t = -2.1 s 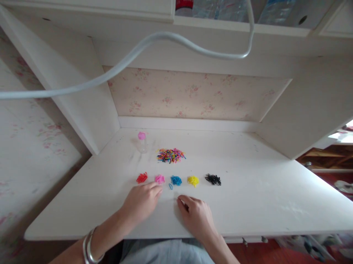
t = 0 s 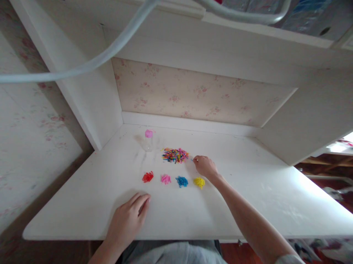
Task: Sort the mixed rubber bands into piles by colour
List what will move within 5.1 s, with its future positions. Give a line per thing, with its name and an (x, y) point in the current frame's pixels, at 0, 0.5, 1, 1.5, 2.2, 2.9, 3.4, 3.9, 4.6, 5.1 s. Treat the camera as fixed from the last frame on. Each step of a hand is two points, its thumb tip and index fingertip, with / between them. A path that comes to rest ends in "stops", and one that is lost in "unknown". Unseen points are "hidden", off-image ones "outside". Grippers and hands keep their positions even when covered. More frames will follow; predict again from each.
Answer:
blue rubber band: (191, 158) (187, 179) (184, 181) hidden hidden hidden hidden hidden hidden hidden
red rubber band: hidden hidden hidden hidden hidden (177, 156) (168, 165) hidden hidden hidden
left hand: (148, 202)/(150, 198) (149, 203)/(151, 200) (149, 202)/(152, 199) (149, 202)/(152, 199) (182, 166)/(179, 167) (179, 159)/(176, 160) (169, 167)/(167, 168) (164, 180)/(162, 183) (153, 194)/(155, 196) (149, 200)/(152, 201)
right hand: (196, 160)/(194, 162) (190, 179)/(188, 182) (187, 181)/(186, 184) (189, 182)/(187, 185) (202, 202)/(197, 205) (203, 204)/(198, 208) (202, 204)/(198, 208) (201, 204)/(196, 208) (208, 186)/(204, 188) (187, 161)/(187, 162)

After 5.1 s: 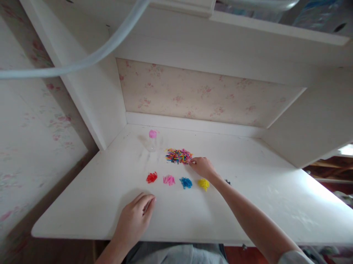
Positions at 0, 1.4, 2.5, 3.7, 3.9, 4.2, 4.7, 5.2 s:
pink rubber band: (189, 162) (172, 178) hidden hidden hidden hidden hidden hidden
left hand: (153, 200)/(156, 201) (154, 202)/(157, 204) (183, 178)/(184, 180) (171, 174)/(171, 175) (168, 179)/(167, 181) (170, 180)/(169, 183) (161, 189)/(163, 189) (154, 192)/(157, 191)
right hand: (190, 162)/(190, 163) (175, 178)/(176, 183) (212, 204)/(207, 211) (211, 207)/(204, 214) (210, 206)/(205, 216) (210, 206)/(203, 213) (207, 202)/(202, 206) (181, 161)/(178, 156)

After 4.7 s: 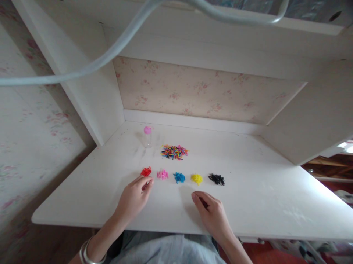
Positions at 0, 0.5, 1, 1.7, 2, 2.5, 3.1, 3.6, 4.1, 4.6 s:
pink rubber band: hidden hidden (176, 151) (161, 171) hidden hidden hidden hidden hidden hidden
left hand: (152, 182)/(154, 182) (145, 184)/(149, 184) (146, 185)/(150, 186) (148, 185)/(152, 186) (148, 185)/(152, 186) (149, 186)/(152, 186) (169, 159)/(169, 160) (175, 153)/(176, 156) (177, 149)/(175, 150) (176, 150)/(174, 151)
right hand: (196, 194)/(192, 199) (175, 157)/(172, 152) (175, 156)/(173, 153) (164, 174)/(161, 170) (165, 174)/(163, 168) (194, 186)/(190, 187) (209, 195)/(204, 195) stops

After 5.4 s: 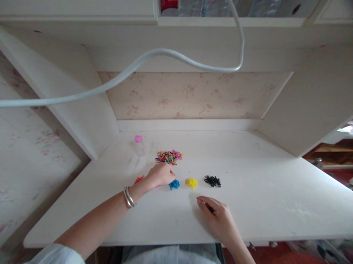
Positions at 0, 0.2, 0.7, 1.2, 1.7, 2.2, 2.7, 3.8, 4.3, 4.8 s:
blue rubber band: hidden hidden hidden hidden hidden hidden (179, 156) (174, 183) hidden hidden
left hand: (173, 177)/(173, 180) (174, 178)/(175, 179) (174, 177)/(174, 179) (135, 181)/(138, 180) (131, 190)/(134, 187) (133, 191)/(136, 187) (133, 191)/(136, 188) (135, 193)/(138, 189) (136, 193)/(139, 191) (147, 180)/(149, 179)
right hand: (200, 201)/(196, 202) (201, 201)/(196, 202) (201, 201)/(196, 201) (198, 198)/(195, 200) (182, 167)/(180, 168) (177, 158)/(178, 159) (182, 154)/(182, 157) (176, 186)/(174, 186) (178, 186)/(175, 186) (179, 188)/(176, 189)

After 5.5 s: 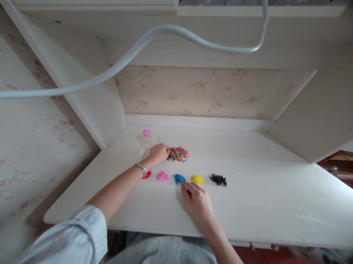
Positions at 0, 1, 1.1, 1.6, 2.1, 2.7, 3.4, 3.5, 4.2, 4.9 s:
pink rubber band: hidden (165, 151) (163, 155) (163, 176) hidden hidden hidden hidden hidden hidden
left hand: (170, 151)/(168, 150) (164, 151)/(165, 150) (162, 156)/(164, 156) (161, 175)/(163, 176) (151, 175)/(154, 176) (142, 189)/(145, 190) stops
right hand: (185, 187)/(181, 188) (185, 186)/(181, 186) (185, 186)/(181, 186) (183, 183)/(180, 179) (185, 182)/(181, 181) (165, 177)/(164, 182) (173, 168)/(172, 169) (179, 164)/(179, 164) (184, 160)/(185, 163) (181, 180)/(182, 186)

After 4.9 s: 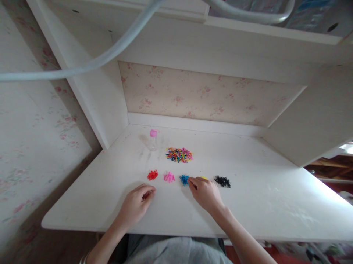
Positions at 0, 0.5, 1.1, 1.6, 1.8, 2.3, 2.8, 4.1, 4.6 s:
yellow rubber band: hidden hidden hidden hidden hidden hidden hidden (193, 156) (209, 178)
left hand: (154, 192)/(157, 193) (178, 178)/(180, 180) (188, 161)/(186, 161) (187, 159)/(186, 161) (187, 158)/(186, 160) (189, 159)/(187, 161) (188, 158)/(187, 161) (196, 159)/(194, 160) (208, 177)/(209, 181)
right hand: (191, 181)/(191, 187) (203, 192)/(198, 194) (211, 199)/(204, 200) (211, 199)/(204, 200) (211, 199)/(204, 199) (211, 199)/(203, 200) (212, 199)/(204, 201) (210, 200)/(202, 202) (209, 200)/(202, 202)

